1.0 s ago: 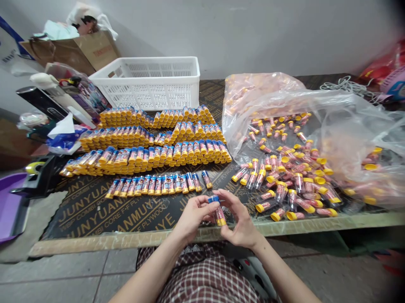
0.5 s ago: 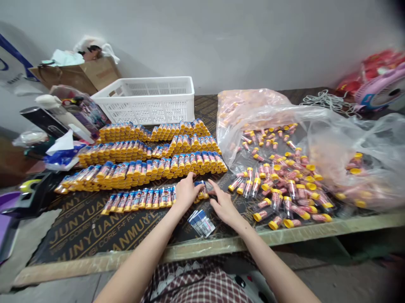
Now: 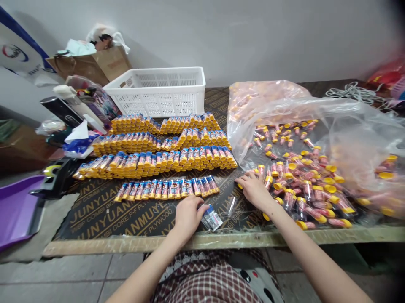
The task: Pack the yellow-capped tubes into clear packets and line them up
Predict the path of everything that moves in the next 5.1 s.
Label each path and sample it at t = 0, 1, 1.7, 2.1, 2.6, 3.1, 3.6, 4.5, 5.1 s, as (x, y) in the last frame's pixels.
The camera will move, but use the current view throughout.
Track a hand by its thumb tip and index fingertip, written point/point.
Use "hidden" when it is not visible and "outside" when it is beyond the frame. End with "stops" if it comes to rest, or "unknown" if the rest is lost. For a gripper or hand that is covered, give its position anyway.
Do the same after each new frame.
yellow-capped pink tube: (244, 181) (228, 203) (226, 205) (215, 211) (221, 223) (221, 223) (209, 180) hidden hidden
clear blue-topped packet: hidden (208, 214) (200, 198) (207, 203) (218, 217) (219, 217) (209, 177) hidden hidden
yellow-capped pink tube: hidden (252, 173) (252, 173) (252, 173) (252, 173) (252, 173) (252, 173) (250, 190) (228, 204)
clear blue-topped packet: hidden hidden hidden hidden hidden hidden hidden (208, 215) (204, 197)
left hand: (207, 204)/(204, 205) (205, 209)/(201, 212) (201, 191)/(199, 195) (204, 193)/(202, 196) (223, 214)/(221, 213) (225, 216)/(223, 214) (217, 178)/(209, 172) (202, 210)/(201, 212) (207, 200)/(200, 195)
right hand: (247, 186)/(235, 183) (234, 209)/(230, 202) (237, 222)/(233, 211) (229, 224)/(221, 215) (229, 233)/(221, 201) (228, 235)/(221, 203) (244, 203)/(241, 187) (250, 193)/(246, 186) (238, 218)/(235, 208)

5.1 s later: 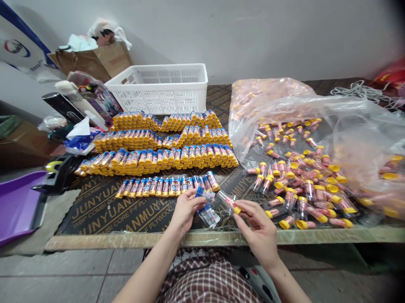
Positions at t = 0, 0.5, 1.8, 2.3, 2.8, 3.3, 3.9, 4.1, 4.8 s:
yellow-capped pink tube: (229, 202) (227, 203) (214, 201) (206, 182) hidden hidden hidden hidden hidden
clear blue-topped packet: (204, 194) (204, 194) (212, 196) (205, 179) hidden hidden hidden hidden hidden
yellow-capped pink tube: hidden hidden hidden (251, 194) (243, 193) (246, 199) (243, 205) (240, 207) (232, 206)
left hand: (208, 197)/(201, 192) (203, 189)/(201, 194) (219, 196)/(217, 201) (211, 180)/(203, 175) (212, 199)/(202, 190) (205, 196)/(204, 198) (204, 209)/(201, 210) stops
right hand: (238, 216)/(235, 206) (236, 220)/(232, 208) (228, 207)/(233, 177) (246, 184)/(245, 180) (241, 194)/(237, 186) (241, 199)/(239, 191) (239, 206)/(239, 199) (238, 208)/(239, 204) (237, 212)/(233, 205)

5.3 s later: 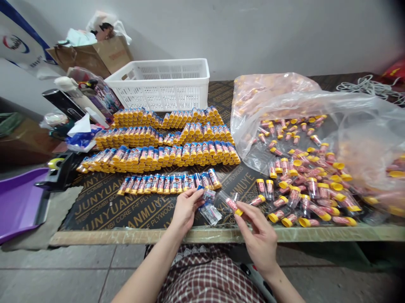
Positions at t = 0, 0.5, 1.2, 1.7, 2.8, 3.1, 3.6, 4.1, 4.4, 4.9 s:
yellow-capped pink tube: (230, 203) (220, 208) (221, 220) (220, 220) (193, 183) hidden hidden hidden hidden hidden
clear blue-topped packet: (206, 194) (209, 199) (219, 215) (219, 215) (192, 179) hidden hidden hidden hidden hidden
yellow-capped pink tube: (256, 201) (256, 201) (256, 201) (256, 201) (255, 202) (255, 199) (253, 198) (233, 202) (229, 203) (219, 215)
clear blue-topped packet: hidden hidden hidden hidden hidden (210, 209) (210, 206) (207, 195) (209, 196) (217, 209)
left hand: (205, 191)/(201, 192) (204, 188)/(204, 192) (226, 212)/(225, 213) (226, 214)/(225, 213) (204, 185)/(198, 188) (203, 205)/(201, 208) (206, 202)/(200, 205) (206, 191)/(204, 194) (204, 190)/(204, 194) (221, 208)/(219, 205)
right hand: (239, 218)/(236, 205) (232, 221)/(225, 208) (228, 234)/(223, 197) (228, 235)/(224, 196) (256, 206)/(251, 195) (253, 203)/(251, 197) (255, 203)/(251, 194) (241, 217)/(239, 205) (238, 219)/(234, 207) (229, 225)/(228, 201)

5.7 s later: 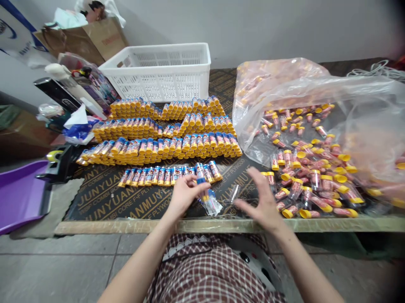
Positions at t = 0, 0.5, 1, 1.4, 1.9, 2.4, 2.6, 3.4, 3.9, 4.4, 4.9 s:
yellow-capped pink tube: (203, 189) (191, 173) hidden hidden hidden hidden hidden hidden hidden hidden hidden
clear blue-topped packet: (202, 185) (190, 171) hidden hidden hidden hidden hidden hidden hidden hidden hidden
yellow-capped pink tube: (271, 180) (265, 184) (260, 187) (242, 197) (230, 197) (218, 202) (220, 208) (198, 190) (179, 174) hidden hidden
clear blue-topped packet: hidden hidden (210, 200) (209, 197) (205, 188) (208, 193) (215, 200) (198, 186) (180, 171) hidden hidden
yellow-capped pink tube: (256, 182) (253, 183) (261, 184) (261, 184) (261, 184) (261, 184) (261, 184) (261, 184) (261, 184) (256, 182) (250, 192)
left hand: (210, 184)/(203, 182) (200, 173)/(194, 176) (203, 195)/(202, 198) (206, 193)/(200, 195) (204, 184)/(202, 186) (208, 186)/(206, 188) (219, 199)/(214, 193) (204, 185)/(197, 182) (190, 170)/(188, 173) (204, 197)/(202, 201) (203, 198)/(204, 201)
right hand: (241, 197)/(250, 172) (249, 183)/(248, 178) (253, 188)/(254, 173) (244, 201)/(240, 196) (239, 211)/(235, 201) (232, 215)/(223, 205) (229, 216)/(225, 195) (234, 208)/(242, 179) (256, 189)/(260, 176) (253, 185)/(257, 169) (247, 194)/(246, 188)

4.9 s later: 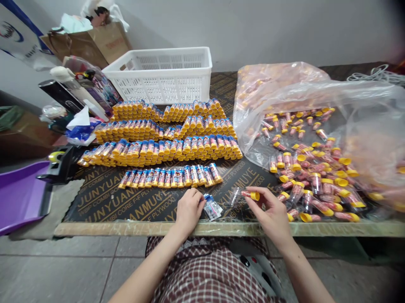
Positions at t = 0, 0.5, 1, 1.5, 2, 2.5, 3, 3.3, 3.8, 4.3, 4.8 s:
yellow-capped pink tube: (251, 195) (231, 200) (224, 205) (212, 214) (221, 222) (221, 220) (173, 177) (174, 176) hidden hidden hidden
clear blue-topped packet: (210, 205) (207, 194) (205, 194) (203, 200) (219, 215) (220, 214) (173, 173) (175, 172) hidden hidden hidden
yellow-capped pink tube: hidden hidden hidden hidden hidden hidden hidden hidden (251, 193) (246, 208) (246, 208)
left hand: (204, 200)/(204, 204) (206, 193)/(203, 191) (200, 186)/(200, 192) (207, 198)/(206, 196) (223, 214)/(221, 215) (225, 217)/(222, 219) (181, 173)/(174, 175) (184, 169)/(179, 173) (205, 200)/(202, 201) (180, 181)/(183, 177) (180, 183)/(190, 175)
right hand: (248, 197)/(247, 191) (240, 214)/(237, 204) (234, 220)/(228, 209) (228, 226)/(219, 220) (229, 233)/(223, 200) (228, 235)/(223, 201) (263, 158)/(273, 151) (261, 157)/(268, 157) (246, 190)/(242, 185) (196, 185)/(193, 172) (191, 181)/(188, 177)

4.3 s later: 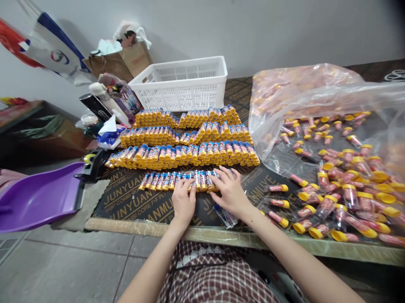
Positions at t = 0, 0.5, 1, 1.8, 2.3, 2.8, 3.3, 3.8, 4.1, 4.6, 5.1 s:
yellow-capped pink tube: (277, 219) (277, 219) (274, 215) (268, 209) (249, 209) (235, 216) (241, 230) (241, 230) (234, 223) (189, 182) hidden
clear blue-topped packet: hidden hidden hidden (227, 209) (221, 198) (224, 205) (239, 223) (239, 223) (233, 218) (189, 178) hidden
yellow-capped pink tube: (277, 189) (277, 189) (277, 189) (277, 189) (277, 189) (277, 189) (277, 189) (277, 189) (277, 189) (275, 194) (269, 197)
left hand: (196, 186)/(199, 183) (196, 188)/(206, 180) (207, 197)/(208, 194) (221, 204)/(216, 206) (219, 194)/(217, 197) (223, 196)/(221, 197) (246, 223)/(241, 220) (245, 223)/(239, 220) (237, 214)/(230, 212) (196, 176)/(189, 173) (220, 207)/(218, 209)
right hand: (212, 191)/(209, 177) (207, 186)/(204, 182) (246, 187)/(243, 180) (269, 214)/(268, 205) (259, 226)/(256, 212) (250, 230)/(241, 217) (248, 244)/(244, 207) (247, 245)/(243, 207) (240, 235)/(242, 199) (281, 198)/(271, 189) (272, 202)/(271, 188)

